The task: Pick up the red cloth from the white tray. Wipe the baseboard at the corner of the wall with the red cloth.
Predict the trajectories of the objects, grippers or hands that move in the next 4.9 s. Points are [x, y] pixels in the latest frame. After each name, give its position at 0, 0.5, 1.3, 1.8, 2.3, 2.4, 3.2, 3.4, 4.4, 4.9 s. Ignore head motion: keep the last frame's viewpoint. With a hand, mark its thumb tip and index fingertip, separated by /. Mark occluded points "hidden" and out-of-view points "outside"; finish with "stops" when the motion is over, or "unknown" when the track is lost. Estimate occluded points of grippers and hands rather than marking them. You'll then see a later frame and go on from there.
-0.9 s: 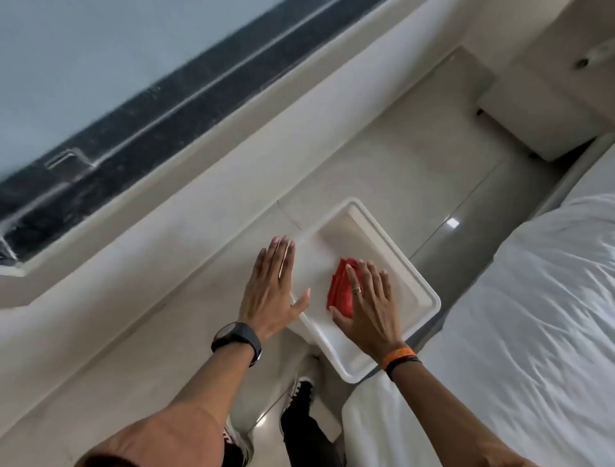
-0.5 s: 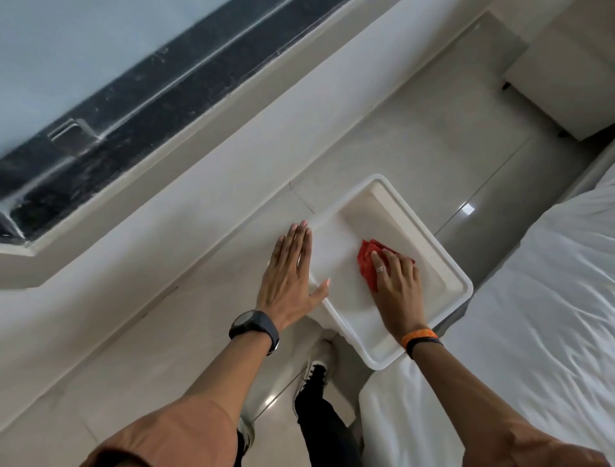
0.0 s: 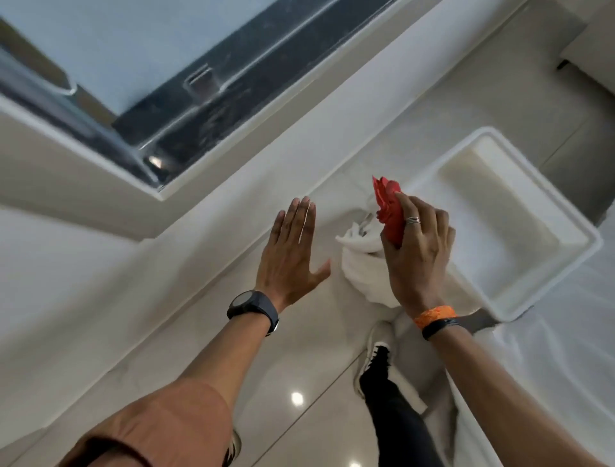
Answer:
red cloth: [389, 210] [218, 319] [230, 282] [220, 289] [225, 285] [221, 287] [226, 282] [203, 304] [219, 284] [216, 288]
left hand: [331, 256]/[308, 206] [168, 352]/[157, 313] [195, 316]/[194, 290] [186, 317]/[189, 293] [183, 316]/[191, 291] [183, 316]/[191, 291] [183, 317]/[193, 293] stops
right hand: [391, 227]/[402, 193] [216, 325]/[225, 309] [217, 284]/[228, 281] [209, 295]/[218, 282] [214, 291]/[227, 277] [211, 294]/[221, 281] [219, 285]/[227, 279] [193, 312]/[201, 300] [214, 291]/[220, 286] [213, 293]/[215, 291]

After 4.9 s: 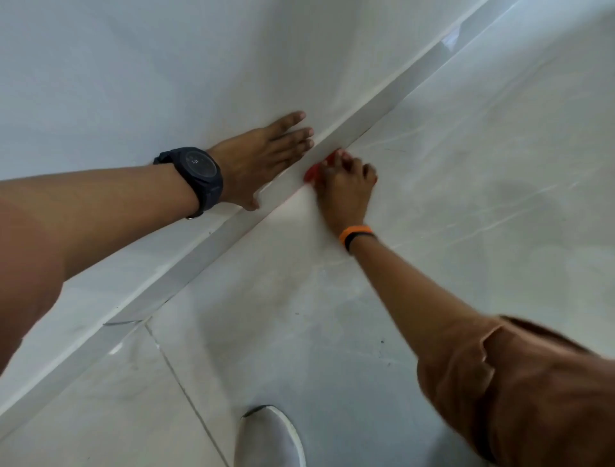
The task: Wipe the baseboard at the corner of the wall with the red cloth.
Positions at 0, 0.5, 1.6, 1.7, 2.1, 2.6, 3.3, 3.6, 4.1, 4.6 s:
red cloth: [330, 167] [303, 193] [345, 153] [327, 169] [326, 172] [281, 215] [360, 141] [299, 201] [384, 126] [318, 178]
left hand: [263, 203]/[306, 136] [267, 202]/[308, 134] [261, 196]/[304, 141] [261, 195]/[304, 141] [258, 196]/[307, 140] [260, 196]/[308, 140] [260, 199]/[309, 137] [259, 199]/[311, 137] [251, 205]/[308, 138] [248, 204]/[310, 138]
right hand: [325, 179]/[326, 174] [288, 209]/[292, 203] [332, 167]/[341, 156] [315, 186]/[321, 175] [316, 179]/[324, 178] [264, 233]/[262, 230] [345, 156]/[353, 147] [285, 220]/[288, 208] [368, 136]/[368, 130] [311, 202]/[318, 174]

